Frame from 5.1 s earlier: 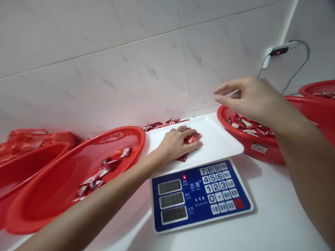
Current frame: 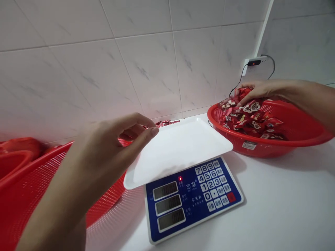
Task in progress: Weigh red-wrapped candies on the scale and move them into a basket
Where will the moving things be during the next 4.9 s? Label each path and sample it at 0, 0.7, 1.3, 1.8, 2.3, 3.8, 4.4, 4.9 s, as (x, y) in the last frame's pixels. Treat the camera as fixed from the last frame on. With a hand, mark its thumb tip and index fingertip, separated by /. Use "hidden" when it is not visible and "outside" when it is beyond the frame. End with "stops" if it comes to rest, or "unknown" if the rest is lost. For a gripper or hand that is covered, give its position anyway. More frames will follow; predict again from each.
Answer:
maroon candy with white label: hidden (191, 130) (195, 154) (195, 154) (195, 154) (171, 146) stops
maroon Sweet Sugar candy: hidden (166, 127) (163, 128) (166, 129) (169, 119) (192, 107) (189, 110) (179, 133)
red and gold candy packet: hidden (176, 110) (188, 111) (199, 86) (189, 103) (194, 91) (189, 93) (165, 122)
left hand: (157, 129)/(154, 137) (180, 129)/(176, 131) (161, 132)/(154, 141) (162, 131)/(155, 140) (162, 124)/(160, 132) (171, 137)/(173, 135) (172, 124)/(170, 125) (173, 124)/(168, 130)
right hand: (237, 106)/(236, 98) (175, 122)/(178, 110) (184, 124)/(188, 111) (197, 93)/(207, 87) (183, 109)/(188, 105) (189, 96)/(190, 100) (183, 100)/(186, 104) (173, 124)/(175, 125)

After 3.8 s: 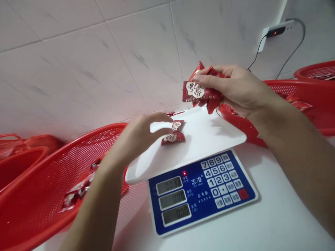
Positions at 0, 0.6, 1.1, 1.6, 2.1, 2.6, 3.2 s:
maroon Sweet Sugar candy: (195, 91) (191, 95) (179, 123) (194, 86) (192, 88) (168, 120) (161, 106)
red and gold candy packet: (197, 72) (190, 74) (165, 111) (175, 127) stops
red candy packet with black and white picture: hidden hidden hidden (211, 99) (211, 100) (188, 113) (184, 114)
left hand: (173, 129)/(175, 126) (170, 113)/(169, 115) (172, 113)/(169, 121) (156, 113)/(152, 110) (154, 105)/(155, 103) (180, 118)/(177, 116) (168, 117)/(175, 114)
right hand: (190, 78)/(193, 83) (182, 83)/(187, 88) (171, 114)/(175, 115) (191, 72)/(200, 80) (185, 74)/(194, 83) (158, 115)/(172, 118) (175, 109)/(177, 111)

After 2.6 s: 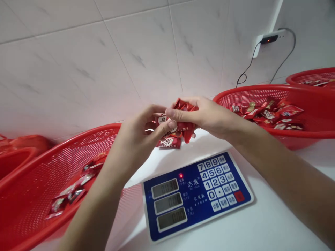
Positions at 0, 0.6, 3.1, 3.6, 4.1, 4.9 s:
maroon Sweet Sugar candy: (165, 122) (159, 108) hidden (158, 128) (162, 113) (154, 121)
red candy packet with black and white picture: (185, 115) (182, 116) (194, 134) stops
left hand: (178, 120)/(174, 118) (165, 118)/(173, 116) unknown
right hand: (155, 117)/(169, 120) (172, 111)/(175, 113) unknown

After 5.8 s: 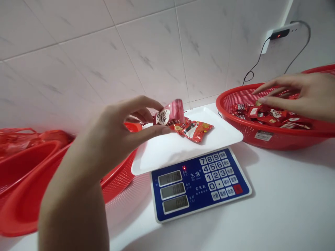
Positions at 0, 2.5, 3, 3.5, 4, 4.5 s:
red candy with dark label: hidden hidden hidden (216, 76) (181, 107) (178, 131)
bright red candy with gold emblem: hidden hidden hidden (222, 105) (198, 116) (215, 106)

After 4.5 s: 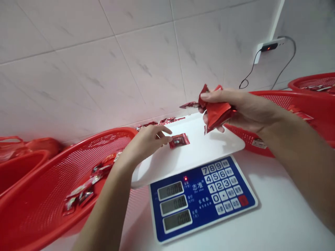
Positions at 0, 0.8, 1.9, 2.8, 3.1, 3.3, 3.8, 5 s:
dark maroon candy with lettering: (189, 105) (181, 117) (178, 142) (179, 149) stops
small red printed candy: (203, 98) (197, 106) (194, 114) (179, 123) (182, 124) (182, 127) (183, 133) (180, 136)
bright red candy with gold emblem: (218, 115) (219, 125) (209, 128) (199, 132) (204, 135) (213, 136) (225, 142) (198, 125)
slim red and white candy: hidden (204, 148) hidden hidden hidden hidden hidden (206, 135)
left hand: (170, 136)/(171, 136) (184, 119)/(184, 117) (178, 139)/(164, 146) (175, 114)/(172, 121) (190, 124)/(183, 132) (185, 126)/(185, 133) (187, 131)/(185, 143) (172, 129)/(174, 136)
right hand: (193, 99)/(208, 114) (188, 102)/(198, 120) (186, 115)/(186, 118) (173, 123)/(184, 133) (177, 124)/(192, 135) (180, 129)/(199, 136) (185, 143)/(201, 146) (182, 115)/(190, 125)

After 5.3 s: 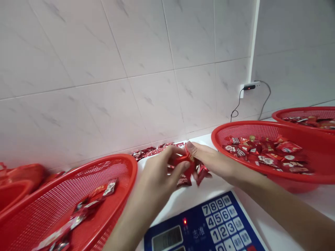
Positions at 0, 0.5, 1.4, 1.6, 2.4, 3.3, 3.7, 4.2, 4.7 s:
bright red candy with gold emblem: (182, 160) (181, 161) (179, 160) (177, 159) (169, 147) hidden hidden hidden hidden
slim red and white candy: (200, 174) (207, 170) (207, 173) (206, 163) (208, 152) (194, 146) (183, 151) (182, 150) (180, 153)
left hand: (189, 160)/(188, 159) (184, 162)/(174, 156) (175, 170)/(173, 157) (180, 163)/(176, 152) (176, 152)/(166, 148) (199, 162)/(199, 157) (191, 155)/(192, 157) (176, 145)/(179, 166) (185, 157)/(181, 153)
right hand: (177, 145)/(181, 161) (179, 155)/(177, 161) (180, 163)/(176, 155) (183, 167)/(176, 156) (193, 133)/(193, 133) (183, 141)/(187, 145) (181, 144)/(182, 151) (182, 146)/(182, 149) (181, 153)/(186, 154)

